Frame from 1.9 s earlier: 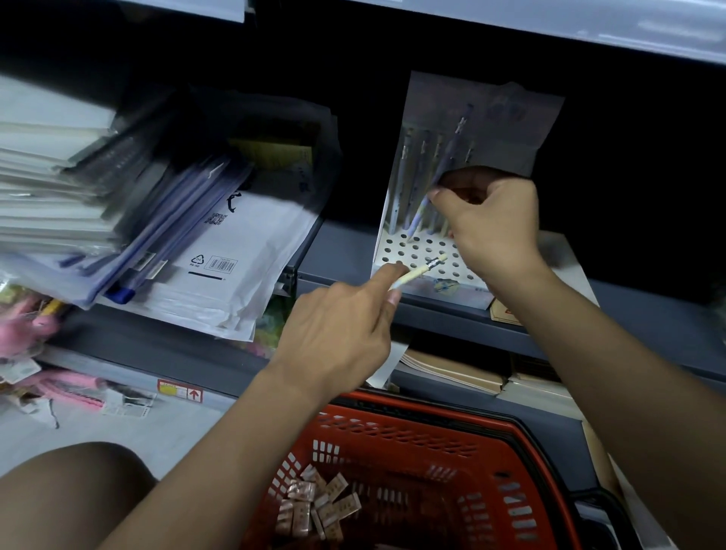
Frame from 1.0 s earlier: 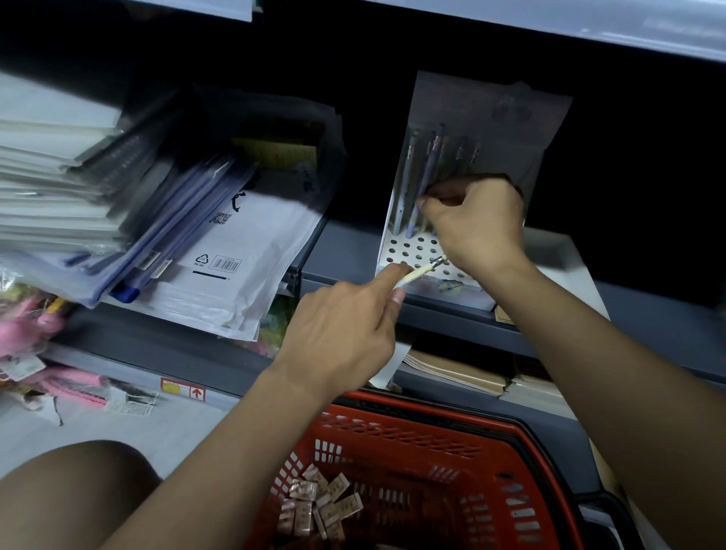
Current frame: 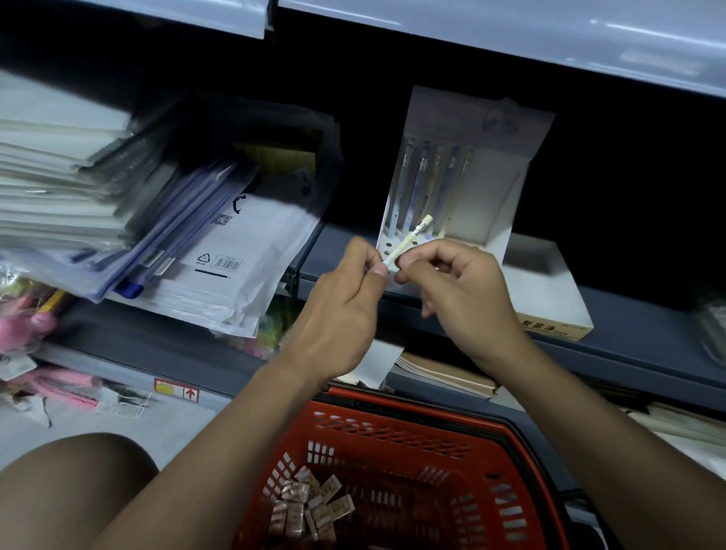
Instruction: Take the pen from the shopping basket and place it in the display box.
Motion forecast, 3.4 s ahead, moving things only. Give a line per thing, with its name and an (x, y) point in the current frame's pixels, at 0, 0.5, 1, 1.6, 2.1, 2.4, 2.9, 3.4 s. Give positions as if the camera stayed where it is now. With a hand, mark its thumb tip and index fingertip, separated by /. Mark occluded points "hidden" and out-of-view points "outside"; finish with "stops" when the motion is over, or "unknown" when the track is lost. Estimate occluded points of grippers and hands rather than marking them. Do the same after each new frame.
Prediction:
yellow pen: (397, 252) (421, 240) (431, 224) (460, 189) (441, 192) (433, 192) stops
left hand: (381, 263)/(377, 282) (385, 266)/(385, 280) (391, 270)/(394, 283) (387, 301)/(399, 256) (385, 296)/(396, 255) (386, 294)/(396, 255) (389, 290)/(399, 256) (401, 311)/(400, 306)
right hand: (408, 260)/(401, 267) (423, 236)/(420, 250) (417, 247)/(420, 251) (457, 199)/(454, 208) (442, 205)/(439, 217) (434, 204)/(429, 212) (432, 216)/(425, 222) (455, 262)/(454, 268)

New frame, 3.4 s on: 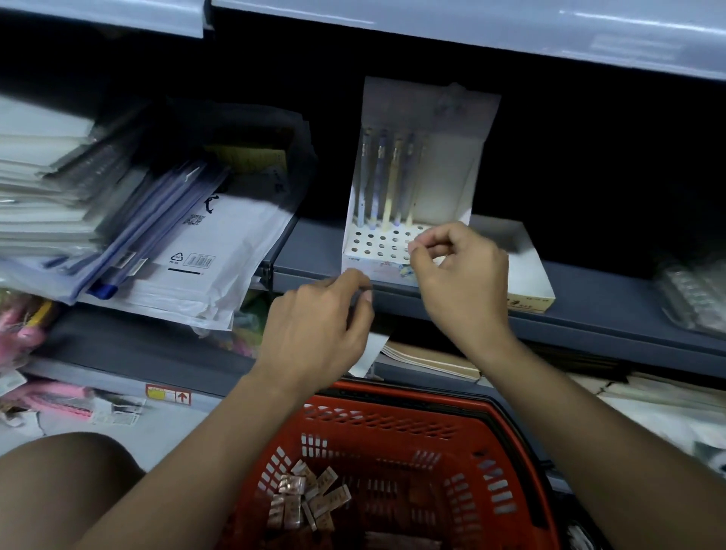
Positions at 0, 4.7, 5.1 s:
bunch of pastel pens: hidden (445, 444) (430, 423)
left hand: (368, 294)/(368, 289) (451, 446)/(438, 439) (422, 424)/(406, 416)
right hand: (418, 243)/(416, 250) (468, 400)/(465, 425) (456, 383)/(482, 426)

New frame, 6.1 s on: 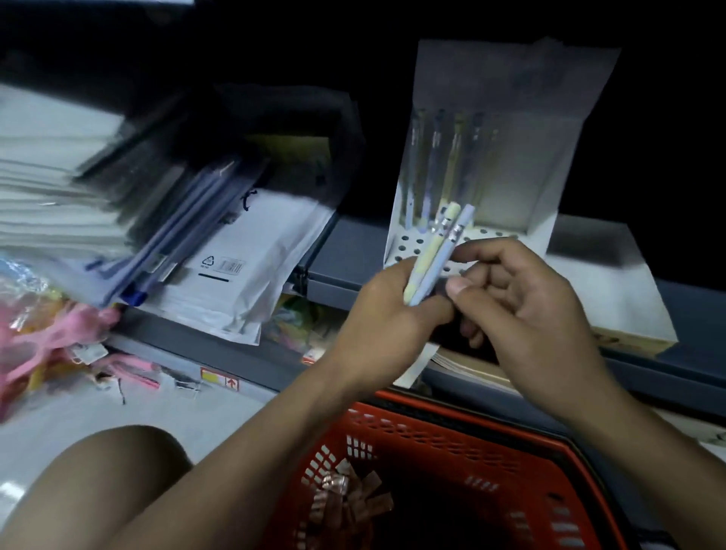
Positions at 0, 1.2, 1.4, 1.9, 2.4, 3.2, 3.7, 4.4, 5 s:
bunch of pastel pens: (425, 276) (383, 255) (363, 246) (367, 251) (373, 257) (385, 291) (388, 292) (389, 290) (357, 263)
yellow pen: hidden (406, 239) (416, 230) (423, 229) (429, 226) (487, 163) (472, 177) stops
left hand: (445, 300)/(445, 309) (411, 242)/(437, 225) (394, 233)/(419, 228) (401, 237)/(417, 228) (399, 248)/(415, 236) (390, 285)/(408, 259) (390, 285)/(409, 260) (392, 285)/(412, 260) (387, 257)/(401, 256)
right hand: (450, 281)/(448, 266) (410, 274)/(405, 275) (417, 262)/(415, 268) (414, 262)/(405, 264) (426, 240)/(431, 233) (480, 190)/(481, 206) (463, 202)/(469, 208) (466, 220)/(464, 227) (468, 235)/(460, 228)

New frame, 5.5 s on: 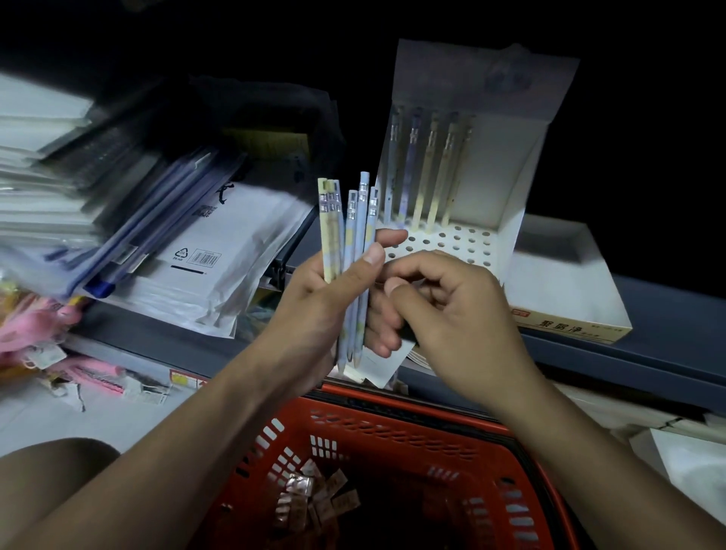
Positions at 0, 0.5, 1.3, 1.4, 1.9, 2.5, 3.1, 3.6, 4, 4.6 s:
bunch of pastel pens: (348, 269) (364, 281) (356, 287) (357, 287) (380, 301) (377, 300) (380, 301) (380, 299) (343, 265) (361, 291)
light blue pen: hidden (389, 276) (428, 246) (428, 245) (489, 192) (480, 169) (466, 174) (457, 178) (454, 166) (454, 166)
left hand: (380, 254)/(409, 239) (391, 262)/(424, 256) (414, 290)/(402, 297) (412, 289)/(403, 294) (381, 300)/(404, 254) (369, 306)/(400, 252) (372, 304)/(401, 254) (376, 302)/(403, 253) (365, 260)/(391, 258) (395, 266)/(435, 254)
right hand: (394, 283)/(385, 302) (386, 291)/(383, 302) (410, 263)/(421, 266) (415, 262)/(424, 261) (482, 196)/(490, 194) (480, 167)/(480, 159) (474, 184)/(468, 188) (470, 203)/(465, 218) (434, 222)/(426, 223) (379, 297)/(380, 311)

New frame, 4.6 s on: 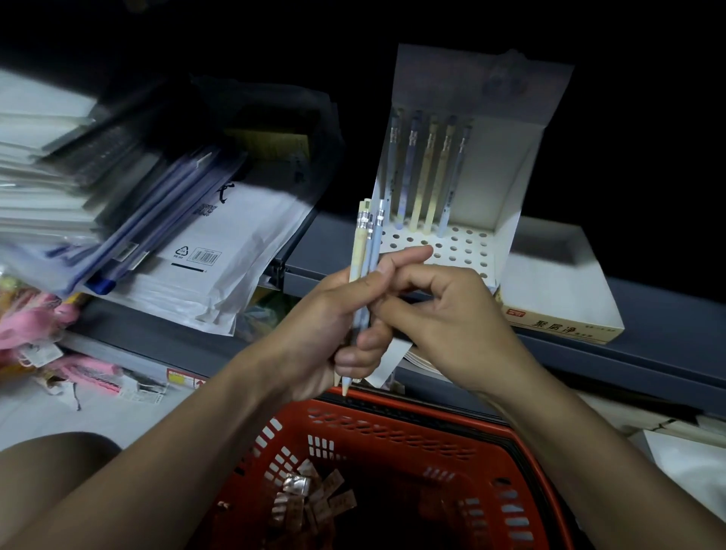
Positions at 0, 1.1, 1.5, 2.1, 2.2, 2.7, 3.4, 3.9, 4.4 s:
bunch of pastel pens: (360, 289) (354, 285) (358, 281) (374, 300) (374, 298) (375, 295) (376, 294) (373, 293) (358, 284)
light blue pen: hidden (422, 249) (424, 242) (453, 192) (448, 183) (412, 164) (390, 176) stops
left hand: (393, 265)/(433, 254) (401, 308)/(397, 314) (413, 301)/(404, 301) (350, 301)/(397, 247) (349, 297)/(396, 246) (354, 294)/(395, 252) (354, 296)/(393, 260) (362, 289)/(395, 251) (397, 250)/(428, 229)
right hand: (377, 296)/(378, 310) (417, 271)/(415, 278) (414, 265)/(420, 264) (444, 210)/(448, 207) (440, 200)/(444, 197) (402, 179)/(408, 185) (384, 197)/(390, 203) (394, 209)/(393, 214) (446, 247)/(441, 252)

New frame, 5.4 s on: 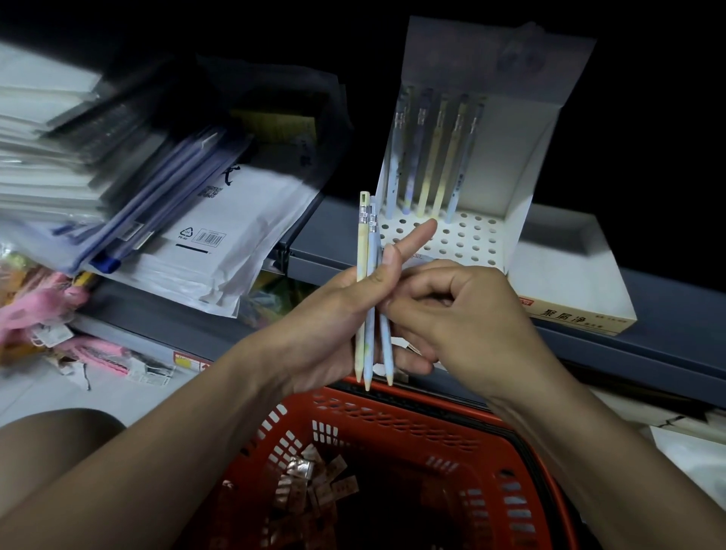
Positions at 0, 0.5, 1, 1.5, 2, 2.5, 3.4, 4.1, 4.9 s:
bunch of pastel pens: (368, 289) (322, 256) (330, 256) (330, 246) (329, 232) (356, 239) (358, 244) (361, 241) (387, 271)
light blue pen: (382, 301) (408, 266) (399, 271) (414, 277) (424, 232) (432, 158) (426, 155) (414, 156) (414, 156)
left hand: (408, 252)/(442, 233) (365, 244)/(383, 264) (390, 265)/(392, 268) (352, 242)/(364, 255) (349, 219)/(359, 247) (355, 250)/(364, 254) (337, 255)/(334, 272) (372, 247)/(375, 257) (402, 256)/(427, 247)
right hand: (380, 295)/(385, 311) (409, 280)/(411, 286) (398, 288)/(406, 291) (418, 297)/(418, 295) (423, 257)/(428, 255) (425, 180)/(430, 181) (417, 178)/(417, 179) (423, 201)/(415, 193) (419, 288)/(410, 301)

